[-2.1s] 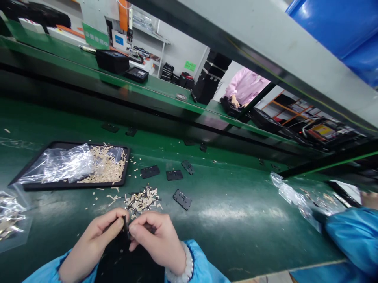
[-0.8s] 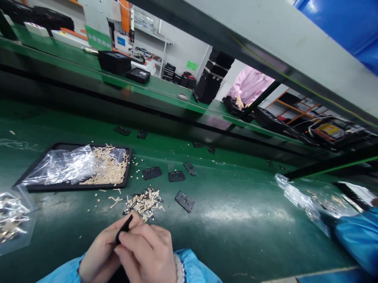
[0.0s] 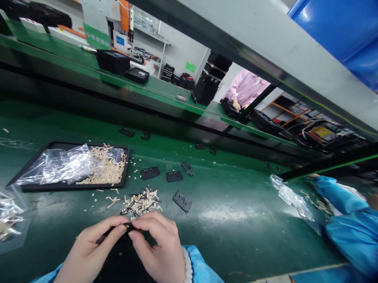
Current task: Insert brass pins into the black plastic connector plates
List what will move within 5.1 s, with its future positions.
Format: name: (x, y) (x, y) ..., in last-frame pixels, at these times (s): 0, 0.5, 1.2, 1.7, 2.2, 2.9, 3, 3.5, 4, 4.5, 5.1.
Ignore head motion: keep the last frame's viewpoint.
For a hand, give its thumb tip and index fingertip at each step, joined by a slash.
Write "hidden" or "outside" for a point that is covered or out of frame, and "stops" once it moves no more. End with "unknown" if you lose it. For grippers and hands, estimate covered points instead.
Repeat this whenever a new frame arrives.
black plastic connector plate: (129, 227) (127, 228) (128, 231) (125, 228) (125, 231) (125, 230) (125, 230) (126, 231) stops
left hand: (125, 220)/(127, 219) (127, 225)/(126, 226) (121, 235)/(129, 229) (124, 232)/(126, 227) (125, 234)/(126, 228) (124, 236)/(124, 230) (124, 235)/(125, 230) (127, 237)/(126, 231) (128, 238)/(128, 233) (124, 235)/(124, 229) (119, 241)/(121, 233)
right hand: (131, 231)/(127, 228) (136, 231)/(128, 232) (138, 228)/(132, 242) (142, 225)/(135, 235) (136, 229)/(132, 242) (139, 228)/(134, 236) (135, 231)/(131, 235) (140, 227)/(134, 241) (142, 229)/(135, 244) (136, 235)/(131, 233) (133, 234)/(127, 239)

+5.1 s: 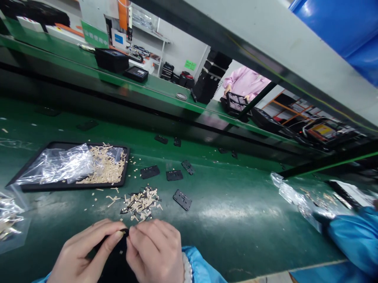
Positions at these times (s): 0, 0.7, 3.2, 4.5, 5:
black plastic connector plate: (125, 232) (121, 234) (174, 144) stops
black plastic connector plate: (161, 139) (161, 139) (161, 139) (171, 232) (168, 232)
black plastic connector plate: (223, 150) (223, 150) (233, 153) (200, 190) (200, 190)
right hand: (133, 233)/(127, 237) (129, 244)/(124, 238) (233, 145)/(235, 146) unknown

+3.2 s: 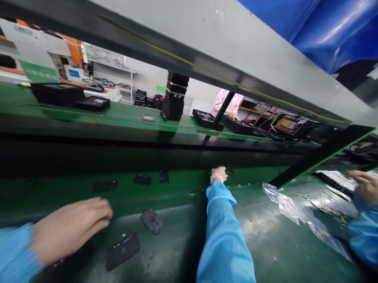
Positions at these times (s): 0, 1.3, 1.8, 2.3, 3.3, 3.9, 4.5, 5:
black plastic connector plate: (142, 179) outside outside stops
black plastic connector plate: (214, 172) (170, 265) stops

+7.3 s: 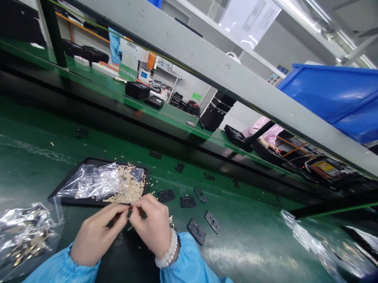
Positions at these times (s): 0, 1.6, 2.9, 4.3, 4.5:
black plastic connector plate: (155, 155) (187, 162) (161, 244) stops
small brass pin: (130, 208) (215, 232) (146, 264) (148, 259) hidden
left hand: (127, 211)/(129, 213) (189, 164)/(187, 159) (157, 231)/(145, 228) (157, 231)/(149, 233) (156, 232)/(148, 235)
right hand: (138, 205)/(131, 210) (219, 234)/(214, 242) (152, 264)/(154, 272) (152, 268)/(157, 280) (152, 267)/(157, 281)

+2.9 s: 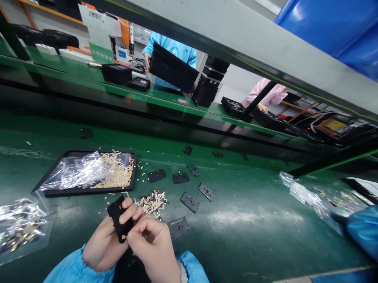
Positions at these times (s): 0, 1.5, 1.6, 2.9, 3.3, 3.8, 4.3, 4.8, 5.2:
black plastic connector plate: (120, 219) (123, 216) (122, 217) hidden (127, 222) (131, 223) (131, 228) (132, 233) (135, 232)
right hand: (129, 236)/(134, 243) (132, 239)/(135, 248) (132, 239)/(135, 249) (134, 239)/(125, 245) (145, 227)/(130, 230) (143, 223)/(142, 227) (135, 237)/(146, 238) (134, 249)/(145, 244) (133, 246)/(145, 243)

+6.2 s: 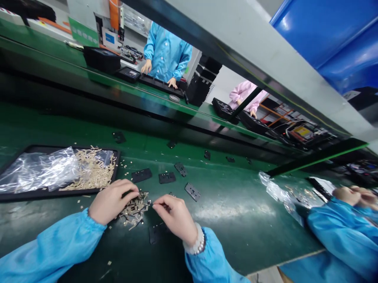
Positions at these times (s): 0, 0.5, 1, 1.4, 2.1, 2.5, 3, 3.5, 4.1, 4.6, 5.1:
black plastic connector plate: (159, 232) (159, 232) (159, 232) (159, 232) (159, 232) (159, 232) (159, 232) (159, 232) (159, 232) (159, 232) (167, 240)
small brass pin: (150, 203) (134, 197) (131, 200) (134, 205) (107, 218) (77, 202) (71, 203) (68, 201) (94, 205) (155, 191) (180, 229)
left hand: (139, 191)/(137, 197) (129, 195)/(126, 199) (130, 201)/(133, 200) (125, 212)/(132, 207) (96, 227)/(108, 227) (69, 202)/(76, 207) (66, 205)/(71, 207) (57, 205)/(65, 204) (92, 207)/(96, 207) (90, 183)/(97, 178) (154, 237)/(158, 227)
right hand: (153, 203)/(150, 207) (140, 205)/(131, 201) (130, 200)/(134, 208) (134, 200)/(140, 213) (114, 220)/(102, 226) (112, 176)/(108, 181) (70, 205)/(70, 207) (91, 185)/(85, 191) (91, 206)/(99, 209) (155, 194)/(157, 200) (181, 229)/(182, 239)

